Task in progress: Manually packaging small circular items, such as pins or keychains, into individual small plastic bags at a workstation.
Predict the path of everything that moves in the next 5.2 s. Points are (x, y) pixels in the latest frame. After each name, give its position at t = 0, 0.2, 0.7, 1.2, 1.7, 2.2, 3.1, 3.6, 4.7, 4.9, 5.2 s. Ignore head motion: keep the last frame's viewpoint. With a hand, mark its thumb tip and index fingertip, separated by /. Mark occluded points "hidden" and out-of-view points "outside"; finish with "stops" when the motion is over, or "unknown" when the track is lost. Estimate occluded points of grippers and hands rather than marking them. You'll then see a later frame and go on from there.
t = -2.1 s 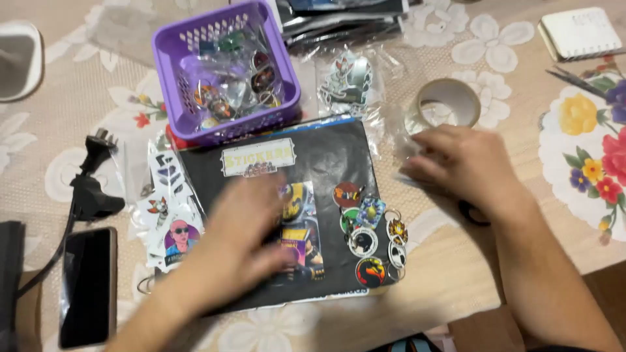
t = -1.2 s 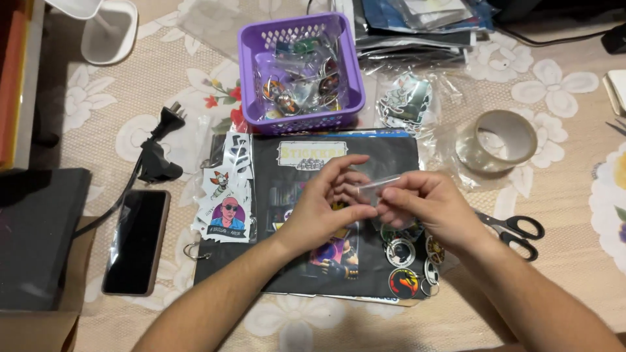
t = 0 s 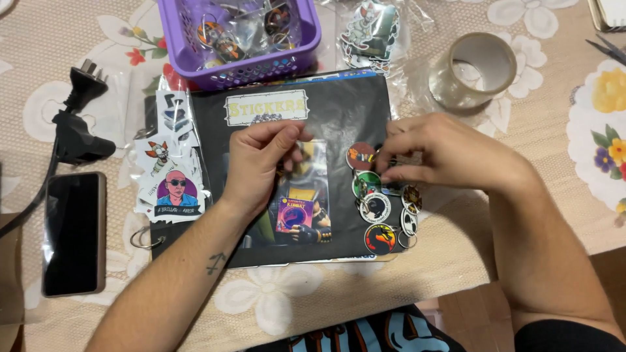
green and yellow rectangular keychain: hidden hidden (374, 188) (347, 134) (360, 138) (337, 149) (296, 142) (307, 122) (327, 99) (332, 108) (318, 105)
small clear plastic bag: (311, 152) (312, 151) (316, 147) (311, 156) (318, 167) (319, 168) (292, 136) (308, 109) (330, 71) (329, 78) (323, 81)
left hand: (296, 130)/(304, 126) (302, 136)/(303, 125) (294, 128)/(305, 123) (313, 136)/(315, 129) (325, 150)/(318, 138) (328, 154)/(325, 142) (282, 116)/(297, 101) (297, 86)/(321, 57) (313, 112)/(319, 81) (324, 118)/(326, 81) (319, 112)/(320, 72)
right hand: (383, 183)/(380, 175) (393, 195)/(385, 192) (365, 188)/(361, 178) (357, 158)/(372, 149) (361, 154)/(381, 157) (342, 160)/(344, 159) (313, 120)/(307, 88) (324, 151)/(342, 97) (341, 76)/outside (359, 57)/outside (328, 83)/outside

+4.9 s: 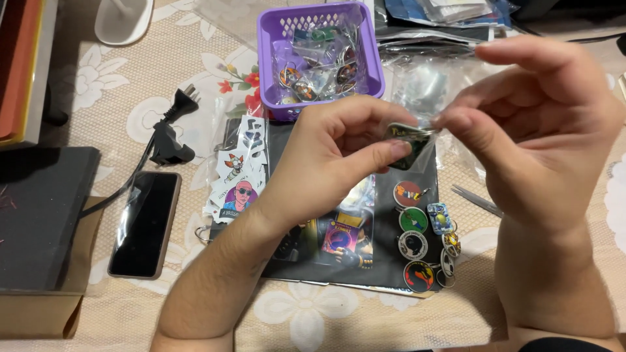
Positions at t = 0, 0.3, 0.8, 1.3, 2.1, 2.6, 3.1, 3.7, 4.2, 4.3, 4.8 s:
green and yellow rectangular keychain: (408, 145) (398, 141) (399, 139) (400, 150) (403, 170) (357, 116) (318, 70) (292, 40) stops
small clear plastic bag: (416, 122) (410, 124) (413, 122) (389, 127) (410, 155) (360, 108) (326, 72) (298, 42) stops
left hand: (408, 150)/(414, 124) (407, 145)/(411, 117) (411, 150)/(411, 117) (411, 150)/(419, 126) (378, 131)/(398, 119) (291, 92)/(319, 92) (83, 99)/(133, 101) (173, 158)/(201, 147) (385, 185)/(393, 173) (385, 185)/(395, 169) (379, 177)/(379, 164)
right hand: (446, 110)/(491, 51) (416, 126)/(470, 50) (436, 111)/(446, 117) (417, 126)/(413, 125) (463, 129)/(444, 122) (378, 96)/(385, 97) (285, 41)/(287, 44) (335, 49)/(324, 28) (488, 178)/(490, 157) (468, 178)/(481, 166) (477, 155)/(476, 149)

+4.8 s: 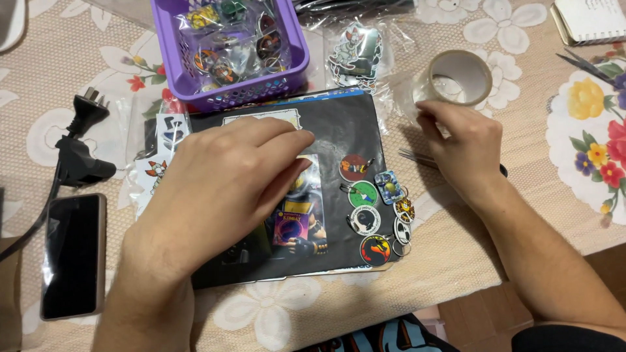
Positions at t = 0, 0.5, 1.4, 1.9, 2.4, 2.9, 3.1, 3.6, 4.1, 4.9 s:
roll of clear packing tape: (454, 83) (454, 83) (454, 83) (454, 83) (454, 83) (454, 83) (454, 83) (462, 72) (495, 57) (495, 52)
small clear plastic bag: (409, 103) (411, 132) (329, 145) (331, 151) (334, 150) outside (483, 5) stops
small clear plastic bag: hidden hidden hidden hidden hidden hidden hidden hidden (429, 95) (426, 69)
left hand: (303, 163)/(301, 149) (373, 170)/(354, 105) (321, 162)/(316, 142) (320, 161)/(318, 157) (318, 166)/(310, 150) (321, 171)/(314, 177) (322, 170)/(315, 176) (386, 122)/(385, 127) (423, 100)/(428, 74) (419, 45)/(418, 48)
right hand: (421, 114)/(419, 108) (432, 112)/(444, 89) (349, 165)/(353, 133) (356, 158)/(356, 150) (360, 154)/(359, 155) outside (491, 8)/outside (454, 104)/(457, 106) (490, 65)/(491, 77) (482, 68)/(485, 73)

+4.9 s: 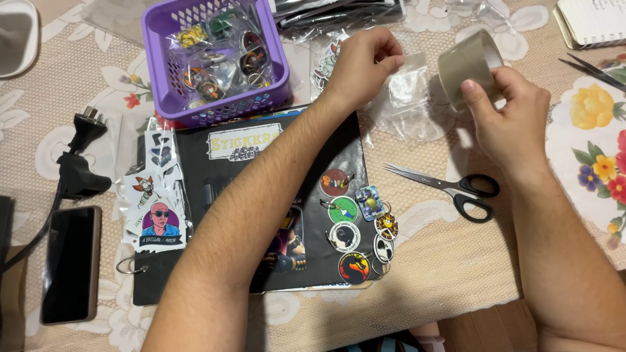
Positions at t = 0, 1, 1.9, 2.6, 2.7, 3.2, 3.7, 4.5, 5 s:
roll of clear packing tape: (471, 69) (374, 133) stops
blue rectangular keychain: (370, 202) (370, 202) (371, 198) (324, 153) (314, 138) (272, 176) (319, 125) (283, 189) (256, 183)
small clear plastic bag: (409, 83) (299, 177) (300, 142) (216, 123) (199, 108) (157, 170) (179, 176) (219, 224) (241, 194)
left hand: (402, 59)/(400, 63) (296, 195)/(303, 153) (272, 153)/(262, 141) (214, 130)/(198, 104) (192, 126)/(195, 104) (165, 181)/(180, 149) (173, 189)/(151, 181) (210, 240)/(221, 203) (226, 195)/(248, 159)
right hand: (467, 82)/(471, 86) (305, 187)/(292, 160) (368, 218)/(359, 187) (316, 163)/(315, 128) (294, 138)/(293, 81) (236, 158)/(244, 152) (319, 131)/(322, 89) (276, 208)/(280, 175) (240, 174)/(261, 162)

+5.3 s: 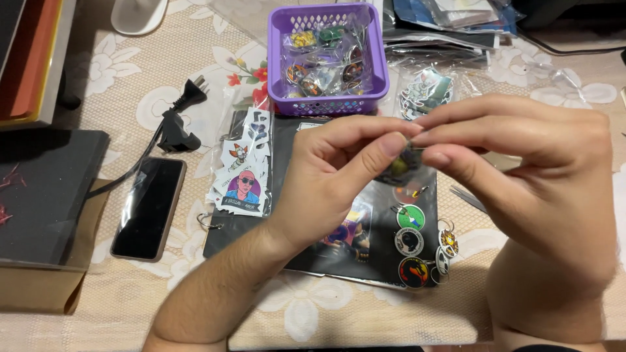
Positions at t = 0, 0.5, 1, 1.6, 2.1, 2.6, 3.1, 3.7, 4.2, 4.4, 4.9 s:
blue rectangular keychain: (401, 162) (396, 160) (411, 163) (387, 153) (391, 149) (394, 145) (391, 131) (393, 139) (391, 156) (390, 167) (383, 156)
small clear plastic bag: (403, 164) (401, 153) (410, 147) (401, 125) (405, 114) (406, 116) (393, 107) (397, 107) (396, 136) (395, 155) (394, 139)
left hand: (399, 141)/(414, 130) (391, 136)/(405, 119) (378, 124)/(383, 109) (377, 129)/(388, 117) (381, 128)/(391, 108) (380, 133)/(388, 100) (388, 139)/(389, 98) (376, 126)/(377, 106) (386, 135)/(389, 120) (380, 133)/(382, 116) (351, 134)/(378, 128)
right hand: (422, 149)/(421, 140) (417, 142)/(429, 125) (451, 122)/(503, 98) (413, 150)/(432, 118) (426, 113)/(440, 97) (436, 119)/(443, 110) (398, 149)/(420, 82) (409, 125)/(427, 92) (408, 134)/(441, 41) (408, 137)/(423, 128) (443, 134)/(419, 71)

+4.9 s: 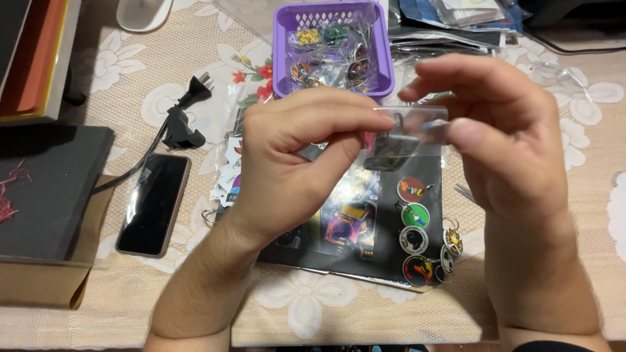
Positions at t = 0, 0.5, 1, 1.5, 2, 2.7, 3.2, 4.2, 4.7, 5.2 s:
roll of clear packing tape: (479, 129) (479, 129) (479, 129) (517, 134) (537, 136) (621, 122) (621, 120) outside outside (596, 137)
blue rectangular keychain: (391, 152) (335, 62) (331, 73) (340, 54) stops
small clear plastic bag: (403, 135) (328, 54) (328, 65) (339, 50) stops
small clear plastic bag: hidden hidden hidden hidden hidden hidden hidden (464, 139) (490, 129) (488, 84)
left hand: (359, 129)/(388, 123) (207, 67)/(232, 77) (159, 98)/(193, 104) (306, 104)/(328, 113) (463, 131)/(472, 122) (495, 170)/(491, 137) (501, 159)/(546, 126) (522, 164)/(518, 170) (485, 111)/(488, 110) (487, 94)/(472, 103)
right hand: (453, 130)/(428, 67) (337, 43)/(343, 38) (341, 53)/(336, 46) (510, 119)/(518, 112) (490, 161)/(501, 154) (571, 129)/(567, 129) (623, 128)/(592, 120) outside/(613, 127) (592, 130)/(582, 134) (525, 152)/(526, 124)

